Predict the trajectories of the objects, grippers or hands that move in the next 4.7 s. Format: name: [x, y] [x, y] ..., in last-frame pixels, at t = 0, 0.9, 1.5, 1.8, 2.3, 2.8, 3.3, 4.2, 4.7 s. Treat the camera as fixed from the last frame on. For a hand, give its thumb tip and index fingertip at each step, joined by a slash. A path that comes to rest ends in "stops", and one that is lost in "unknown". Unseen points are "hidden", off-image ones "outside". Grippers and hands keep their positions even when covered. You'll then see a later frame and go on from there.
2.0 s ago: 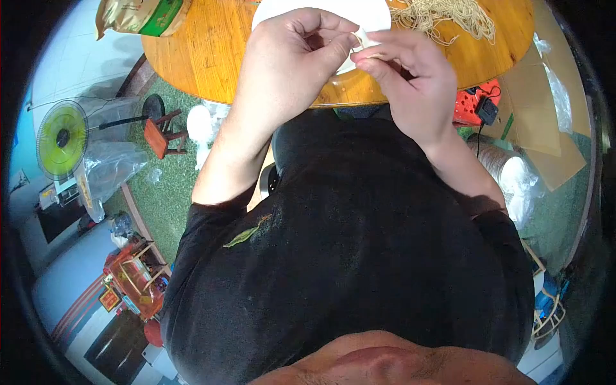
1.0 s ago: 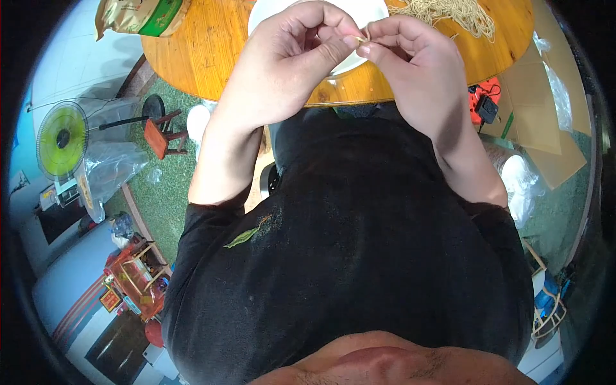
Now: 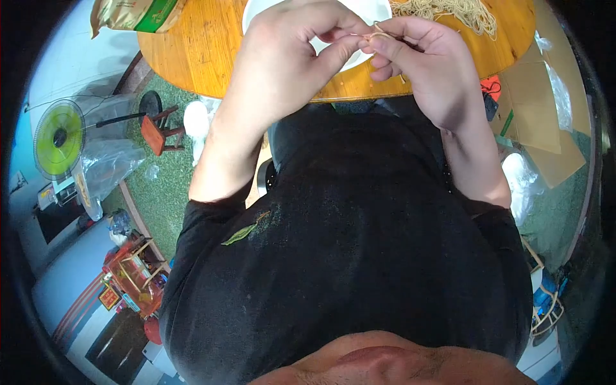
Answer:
beige twine piece: [372, 35] [375, 36] [380, 40] [380, 40] [375, 39] [380, 38] [380, 43] [399, 67] [383, 50]
left hand: [373, 42]/[373, 33] [352, 42]/[349, 37] [358, 48]/[358, 29] [358, 47]/[360, 26] [357, 42]/[358, 24] [356, 50]/[358, 36] [362, 39]/[361, 44] [365, 77]/[366, 63] [315, 75]/[312, 69]
right hand: [375, 41]/[363, 39] [376, 38]/[365, 32] [379, 47]/[370, 42] [373, 51]/[366, 40] [377, 50]/[368, 45] [375, 51]/[381, 44] [371, 50]/[388, 55] [392, 71]/[402, 59] [413, 43]/[411, 26]

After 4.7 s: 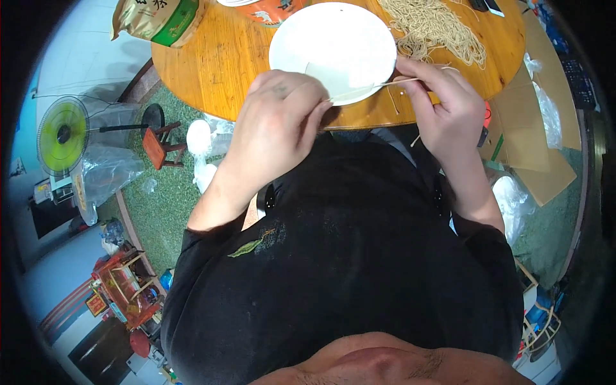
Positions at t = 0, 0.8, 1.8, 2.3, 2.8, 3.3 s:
orange paper bucket with white inside: [332, 53] [286, 54] [292, 50] [296, 50] [297, 49] [302, 52]
beige twine piece: [380, 86] [370, 55] [368, 66] [346, 75] [346, 57] [342, 60]
left hand: [320, 105]/[318, 101] [335, 97]/[322, 78] [347, 86]/[349, 78] [344, 89]/[344, 84] [320, 64]/[328, 60] [324, 70]/[333, 65]
right hand: [406, 79]/[405, 64] [428, 45]/[410, 62] [389, 67]/[379, 61] [359, 88]/[354, 85] [356, 77]/[361, 74] [345, 81]/[351, 76]

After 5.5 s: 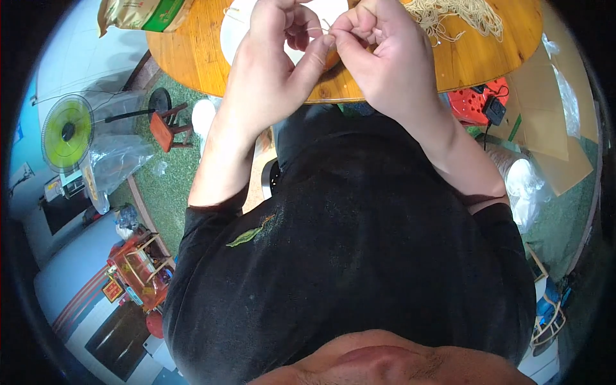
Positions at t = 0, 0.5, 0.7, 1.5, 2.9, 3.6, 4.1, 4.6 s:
orange paper bucket with white inside: [285, 24] [285, 20] [287, 20] [291, 21] [311, 17] [309, 21] [302, 21] [312, 20]
beige twine piece: [321, 28] [337, 32] [337, 38] [343, 35] [357, 26] [348, 19] [362, 13] [375, 14]
left hand: [329, 24]/[327, 17] [329, 43]/[338, 27] [332, 38]/[338, 28] [327, 35]/[334, 35] [342, 26]/[356, 2] [347, 22]/outside [367, 19]/outside [359, 9]/outside
right hand: [347, 30]/[372, 30] [348, 33]/[371, 26] [346, 39]/[364, 31] [349, 43]/[354, 36] [369, 31]/[361, 24] [369, 22]/[362, 25] [366, 38]/[354, 40] [374, 35]/[366, 40]

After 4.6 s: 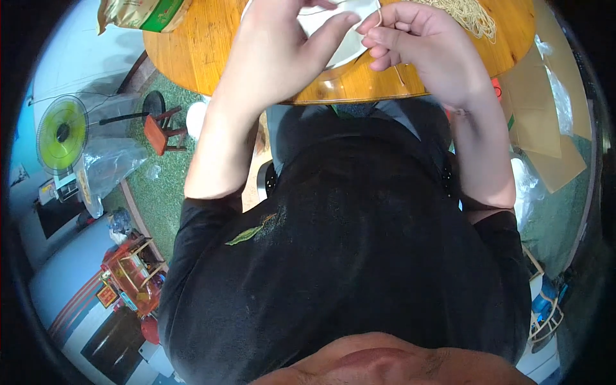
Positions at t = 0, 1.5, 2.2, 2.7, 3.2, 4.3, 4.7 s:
orange paper bucket with white inside: [314, 19] [309, 20] [326, 19] [345, 23] [354, 26] [360, 29] [359, 31]
beige twine piece: [373, 15] [360, 29] [381, 31] [401, 32] [408, 40] [420, 34] [415, 43]
left hand: [359, 10]/outside [354, 38]/[345, 32] [374, 38]/[386, 20] [387, 40]/[404, 30] [393, 39]/[400, 34] [405, 38]/[409, 34] [402, 44]/[414, 45]
right hand: [373, 35]/[364, 41] [366, 26]/[366, 29] [389, 34]/[386, 27] [452, 53]/[456, 48] [454, 58]/[456, 54] [432, 34]/[440, 28] [466, 54]/[473, 51]

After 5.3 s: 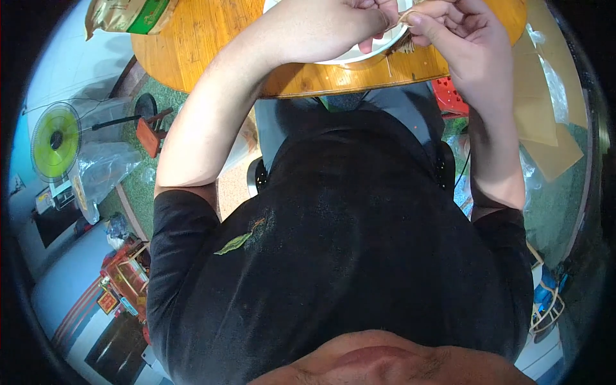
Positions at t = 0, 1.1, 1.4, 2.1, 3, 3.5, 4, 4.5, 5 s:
orange paper bucket with white inside: [342, 19] [347, 18] [347, 18] [346, 13] [303, 57] [331, 87] hidden hidden hidden
beige twine piece: [402, 18] [414, 29] [412, 25] [404, 36] [270, 72] [270, 184] outside hidden hidden
left hand: [388, 24]/[397, 27] [394, 34]/[415, 27] [389, 30]/[423, 26] [384, 23]/[386, 17] [218, 29]/[191, 25] [214, 150]/[227, 58] [289, 22]/outside [305, 40]/[294, 24] [303, 39]/[293, 23]
right hand: [417, 15]/outside [415, 32]/[444, 48] [416, 35]/[442, 51] [430, 53]/[468, 59] [398, 120]/[413, 33] [453, 105]/[373, 14] unknown

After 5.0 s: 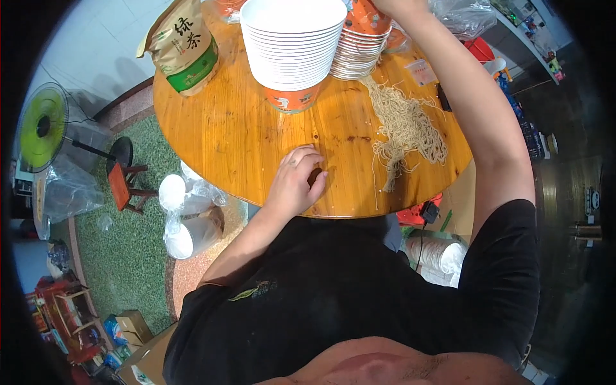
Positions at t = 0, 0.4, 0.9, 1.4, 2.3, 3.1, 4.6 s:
orange paper bucket with white inside: [294, 12] [280, 13] [282, 13] [320, 94] [321, 170] [310, 142] [310, 142]
beige twine piece: hidden hidden hidden hidden hidden [388, 102] [336, 218]
left hand: [322, 173]/[320, 160] [322, 172]/[318, 157] [323, 171]/[317, 160] [265, 186]/[236, 107] [315, 215]/[307, 177] [314, 199]/[308, 179] [331, 220]/[327, 212]
right hand: outside [310, 31]/[311, 29] [306, 26]/[315, 15] [350, 173]/[345, 173] [348, 211]/[357, 133] [391, 103]/[394, 103] [341, 229]/[342, 214]

